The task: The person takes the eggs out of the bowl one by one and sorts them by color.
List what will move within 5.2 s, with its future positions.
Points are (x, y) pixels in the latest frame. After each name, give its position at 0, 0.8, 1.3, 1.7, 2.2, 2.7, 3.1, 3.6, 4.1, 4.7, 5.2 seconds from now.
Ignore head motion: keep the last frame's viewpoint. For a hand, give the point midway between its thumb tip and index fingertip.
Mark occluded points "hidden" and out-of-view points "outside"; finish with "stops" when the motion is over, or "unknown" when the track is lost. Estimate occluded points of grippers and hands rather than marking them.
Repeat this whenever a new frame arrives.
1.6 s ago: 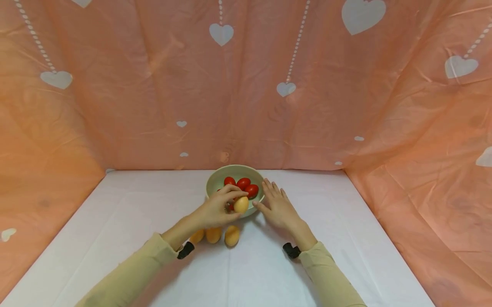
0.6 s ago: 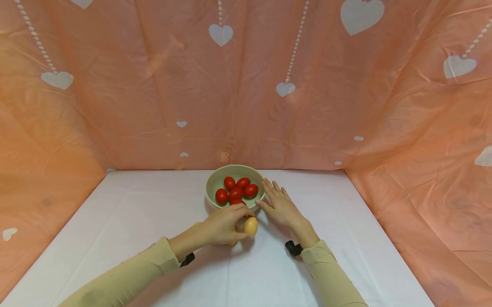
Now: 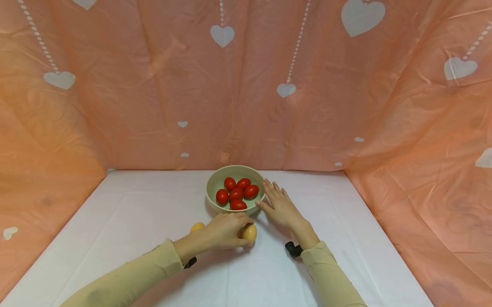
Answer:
left hand: (249, 234) (247, 237) (247, 236) (246, 228) (238, 212) (228, 194) (226, 191) (226, 196) (225, 198) (225, 198) (225, 194)

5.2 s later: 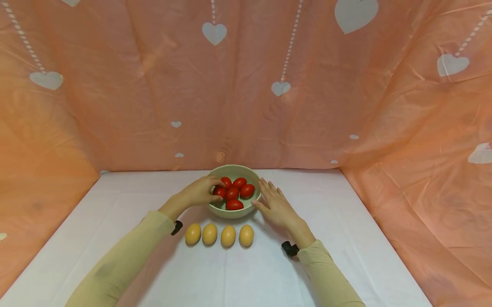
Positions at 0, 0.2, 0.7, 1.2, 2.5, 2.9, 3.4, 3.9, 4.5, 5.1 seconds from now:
red egg: (220, 193) (219, 191) (217, 191) (205, 202) (186, 262) stops
left hand: (221, 194) (220, 191) (217, 192) (205, 204) (188, 266) (188, 268) (189, 268) (188, 268) (188, 248) (211, 206)

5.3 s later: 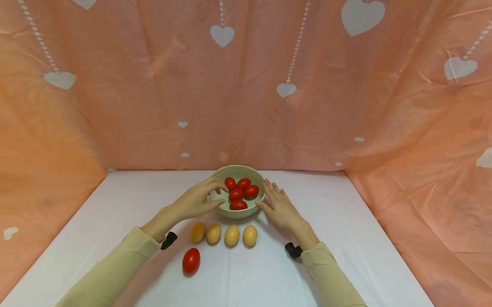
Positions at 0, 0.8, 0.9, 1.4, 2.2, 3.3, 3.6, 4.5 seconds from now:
red egg: (236, 194) (236, 194) (236, 194) (237, 195) (235, 193) (229, 191) (221, 196) (209, 239)
left hand: (223, 198) (232, 193) (233, 193) (234, 197) (232, 195) (227, 192) (219, 196) (208, 241)

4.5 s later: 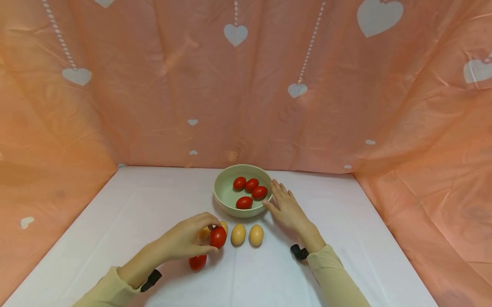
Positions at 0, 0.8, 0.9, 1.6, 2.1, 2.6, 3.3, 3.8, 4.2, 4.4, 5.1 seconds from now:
red egg: (218, 237) (216, 253) stops
left hand: (216, 240) (216, 257) (216, 258) (216, 261) (216, 261) (218, 257) (231, 211) (242, 197) (244, 201) stops

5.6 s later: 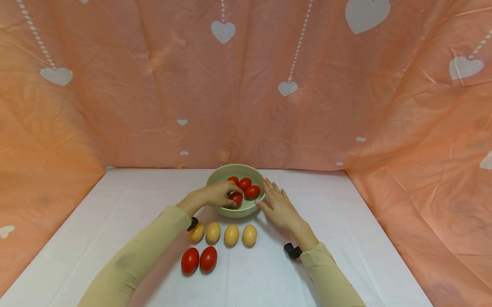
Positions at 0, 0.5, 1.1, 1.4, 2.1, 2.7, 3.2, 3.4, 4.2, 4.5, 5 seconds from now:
red egg: (235, 199) (235, 194) (232, 193) (230, 195) (227, 216) (228, 242) (227, 256) stops
left hand: (236, 200) (235, 194) (232, 192) (231, 196) (229, 217) (228, 244) (229, 260) stops

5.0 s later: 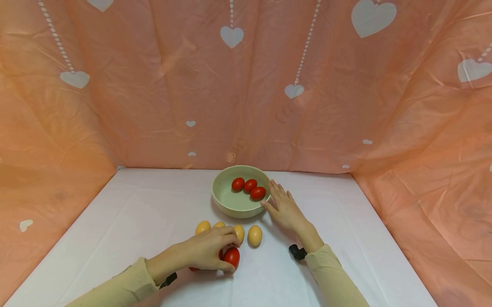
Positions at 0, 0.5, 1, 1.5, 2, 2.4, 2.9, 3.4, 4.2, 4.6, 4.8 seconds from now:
left hand: (234, 260) (232, 223) (234, 196) (237, 185) (236, 183) (237, 183) (237, 185) (236, 186) (234, 185) (233, 187) (233, 190)

